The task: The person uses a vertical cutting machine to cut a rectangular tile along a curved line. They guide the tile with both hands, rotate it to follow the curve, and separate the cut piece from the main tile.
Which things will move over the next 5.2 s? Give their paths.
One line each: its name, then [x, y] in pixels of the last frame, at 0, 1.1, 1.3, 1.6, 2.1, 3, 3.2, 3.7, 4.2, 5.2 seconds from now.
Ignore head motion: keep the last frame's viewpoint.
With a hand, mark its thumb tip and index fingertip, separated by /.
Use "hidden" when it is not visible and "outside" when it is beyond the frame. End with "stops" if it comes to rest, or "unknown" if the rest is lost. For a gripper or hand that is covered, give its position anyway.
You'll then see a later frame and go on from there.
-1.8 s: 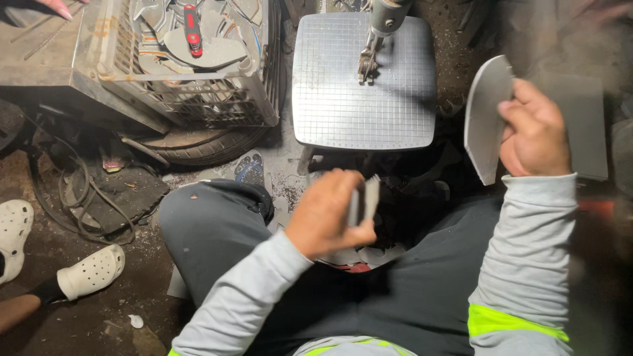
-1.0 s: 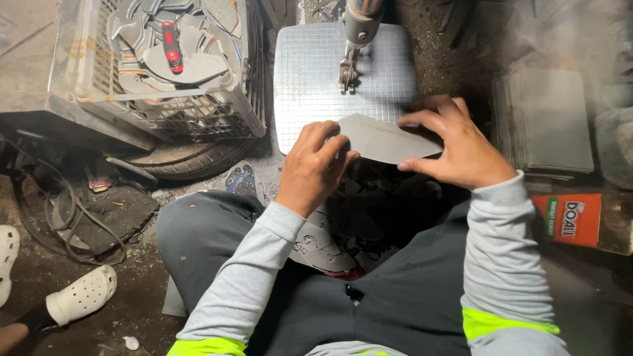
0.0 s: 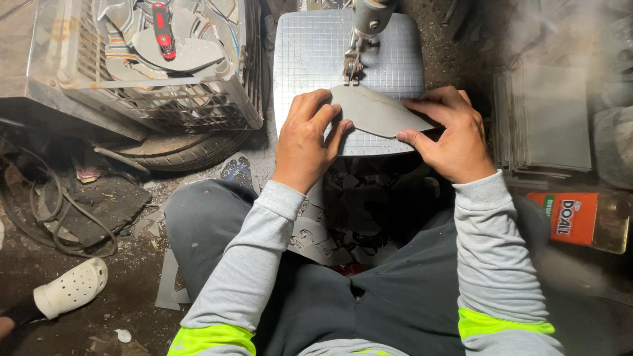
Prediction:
curved gray tile piece: [379, 112] [371, 111] [370, 110] [371, 109] [371, 106] [368, 102] [367, 101] [366, 98] [361, 96] [359, 92]
left hand: [350, 123]/[337, 108] [389, 176]/[384, 134] [390, 176]/[383, 132] [394, 173]/[381, 130] unknown
right hand: [398, 137]/[408, 102] [393, 134]/[405, 102] [394, 134]/[406, 101] [393, 133]/[406, 101] [391, 131]/[405, 100] [377, 128]/[397, 104] [374, 128]/[396, 103] [375, 126]/[396, 102] [366, 122]/[388, 105] [362, 116]/[385, 101]

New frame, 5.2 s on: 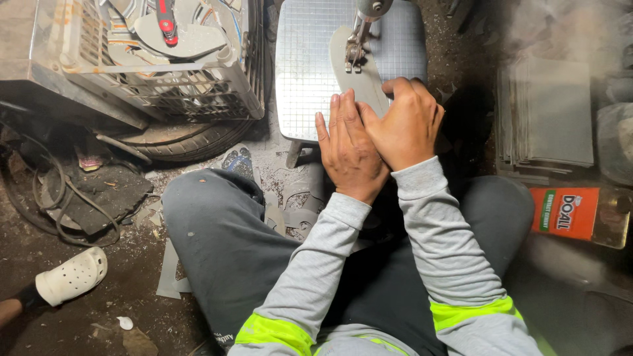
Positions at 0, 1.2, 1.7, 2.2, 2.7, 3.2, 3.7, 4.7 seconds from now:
curved gray tile piece: [360, 78] [355, 77] [355, 75] [353, 68] [354, 66] [358, 60] [360, 57] [363, 50]
left hand: [384, 131]/[350, 95] [362, 129]/[342, 90] [349, 122]/[337, 83] [338, 115]/[333, 80] [327, 106]/[331, 80] [319, 87]/[327, 72] [318, 72]/[326, 59] [314, 51]/[327, 41]
right hand: [362, 103]/[386, 88] [396, 76]/[373, 50] [396, 79]/[376, 50] [393, 83]/[379, 49] [384, 80]/[383, 56] [380, 75]/[390, 70] [378, 75]/[391, 71] [380, 72]/[398, 75]

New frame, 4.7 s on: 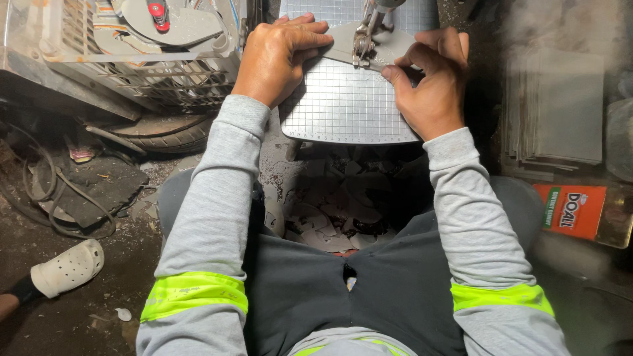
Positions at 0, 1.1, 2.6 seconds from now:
curved gray tile piece: [368, 47] [455, 50] [394, 94]
left hand: [315, 48]/[329, 38] outside [353, 118]/[347, 81]
right hand: [386, 71]/[405, 75] [468, 72]/[473, 57] [419, 105]/[437, 98]

